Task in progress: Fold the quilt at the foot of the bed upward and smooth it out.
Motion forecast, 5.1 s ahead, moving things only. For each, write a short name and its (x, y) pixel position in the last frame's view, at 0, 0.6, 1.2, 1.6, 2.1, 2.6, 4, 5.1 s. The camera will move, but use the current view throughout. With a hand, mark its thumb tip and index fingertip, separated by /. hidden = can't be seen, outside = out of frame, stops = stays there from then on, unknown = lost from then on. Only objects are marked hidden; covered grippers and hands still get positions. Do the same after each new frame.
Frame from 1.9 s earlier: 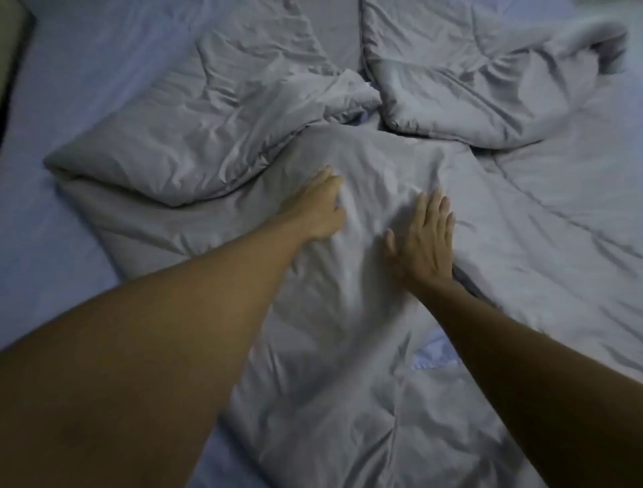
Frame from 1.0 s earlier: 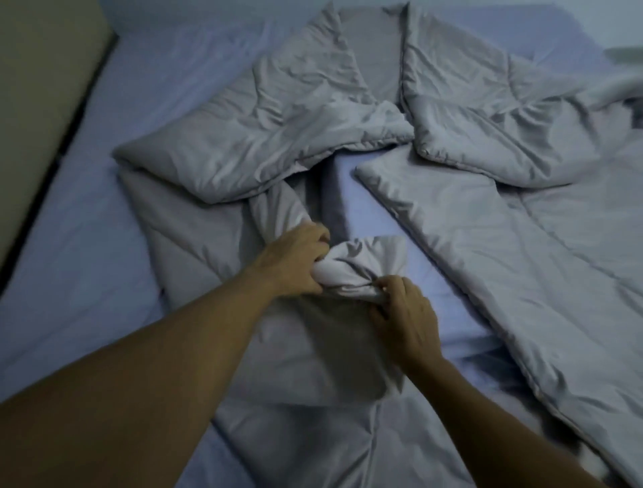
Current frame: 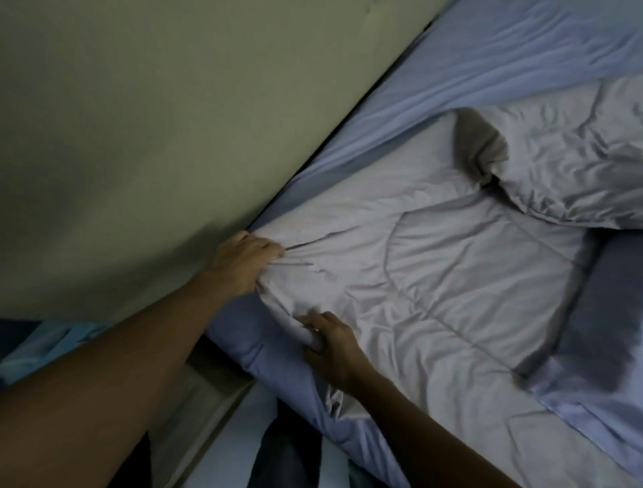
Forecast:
grey quilt: (472, 272) (424, 293) (430, 295) (514, 281) (514, 281) (514, 281) (514, 281) (600, 299)
left hand: (260, 283)/(276, 259) (236, 272)/(226, 272) (249, 316)/(248, 282) (307, 331)/(309, 318) outside outside outside outside
right hand: (310, 351)/(298, 324) (236, 368)/(226, 357) (305, 347)/(306, 315) (356, 359)/(346, 350) outside outside outside outside

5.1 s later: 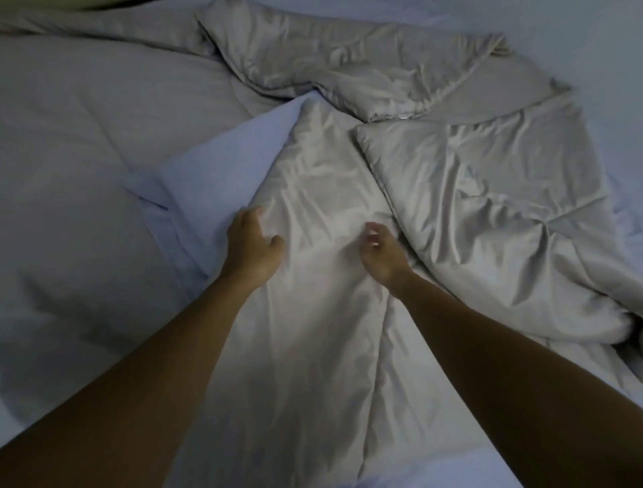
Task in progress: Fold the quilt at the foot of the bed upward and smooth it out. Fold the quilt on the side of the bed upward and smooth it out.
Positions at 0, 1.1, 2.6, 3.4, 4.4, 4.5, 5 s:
grey quilt: (321, 201) (309, 259) (370, 397) (324, 236) stops
left hand: (277, 238)/(258, 213) (283, 350)/(284, 295) outside outside outside outside outside
right hand: (364, 244)/(365, 233) (380, 301)/(397, 242) outside outside outside outside outside

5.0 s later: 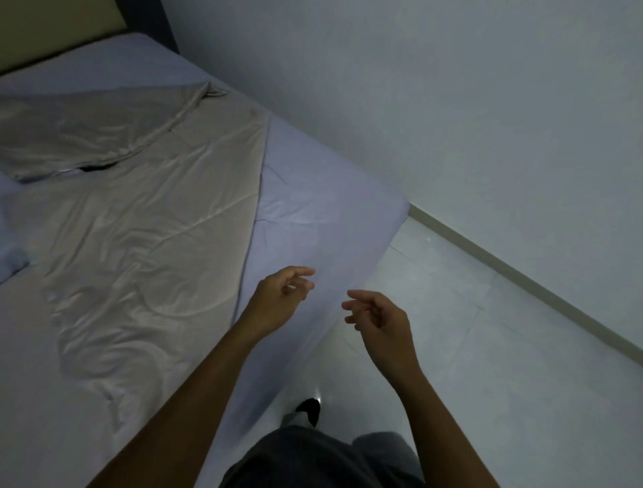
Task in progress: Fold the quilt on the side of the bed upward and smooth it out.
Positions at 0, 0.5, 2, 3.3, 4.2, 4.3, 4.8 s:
grey quilt: (111, 241) (111, 241) (111, 241) (96, 268) (158, 247) (161, 245) (214, 261)
left hand: (306, 284)/(315, 273) (371, 180)/(375, 167) (110, 127)/(99, 125) (176, 196)/(155, 196) (349, 209)/(326, 212) (358, 202)/(340, 205) (413, 202)/(390, 207)
right hand: (360, 309)/(349, 297) (425, 170)/(418, 163) (142, 145)/(133, 145) (210, 168)/(195, 172) (340, 169)/(336, 165) (346, 167)/(346, 162) (387, 164)/(377, 176)

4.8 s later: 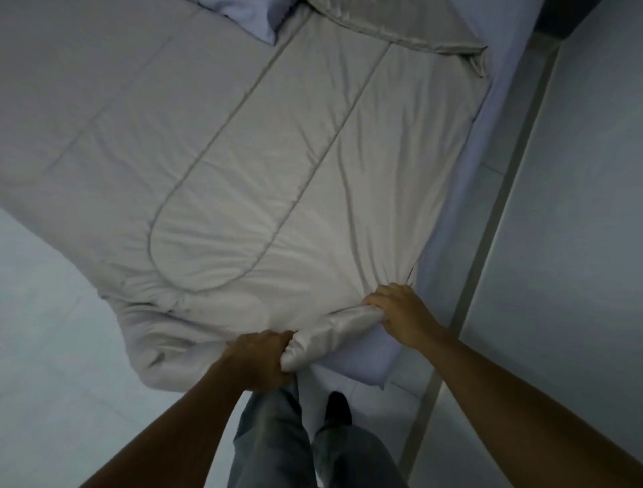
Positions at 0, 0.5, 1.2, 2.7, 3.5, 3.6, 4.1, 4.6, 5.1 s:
grey quilt: (221, 141) (254, 182) (260, 104) (260, 104) (260, 104) (260, 104) (260, 104) (260, 104) (280, 106)
left hand: (292, 374)/(294, 335) (351, 397)/(340, 383) (436, 291)/(422, 290) outside outside outside outside outside outside/(353, 12)
right hand: (390, 323)/(365, 308) (418, 357)/(397, 352) (493, 292)/(477, 284) outside outside outside outside outside outside

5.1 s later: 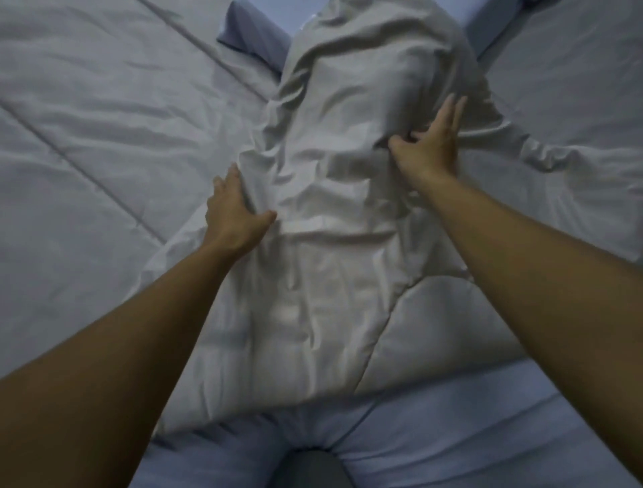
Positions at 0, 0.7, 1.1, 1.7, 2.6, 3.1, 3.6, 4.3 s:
grey quilt: (301, 161) (281, 170) (289, 216) (334, 312) (432, 456) (463, 471) outside outside
left hand: (276, 211)/(231, 168) (279, 363)/(288, 309) outside outside outside outside outside outside
right hand: (391, 136)/(453, 102) (371, 322)/(398, 279) outside outside outside outside outside outside

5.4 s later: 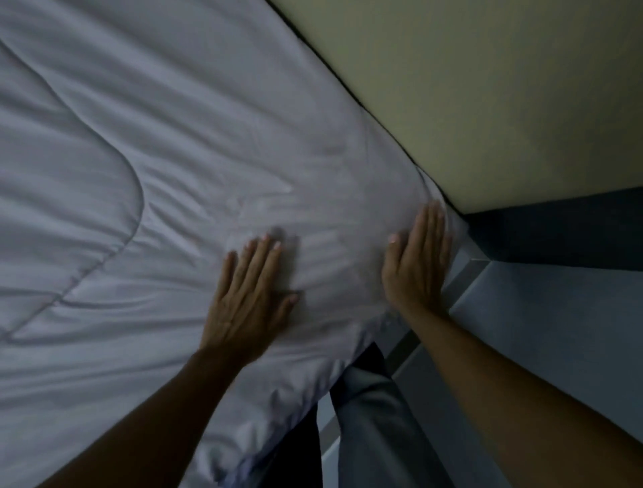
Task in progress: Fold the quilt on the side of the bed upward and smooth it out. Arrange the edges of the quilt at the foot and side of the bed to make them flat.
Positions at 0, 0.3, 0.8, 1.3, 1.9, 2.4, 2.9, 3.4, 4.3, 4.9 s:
grey quilt: (171, 201) (166, 210) outside outside outside outside outside outside outside outside
left hand: (294, 294)/(272, 245) (313, 362)/(285, 305) (237, 358)/(228, 332) outside unknown
right hand: (399, 234)/(430, 209) (374, 274)/(391, 236) (314, 328)/(288, 309) outside outside unknown

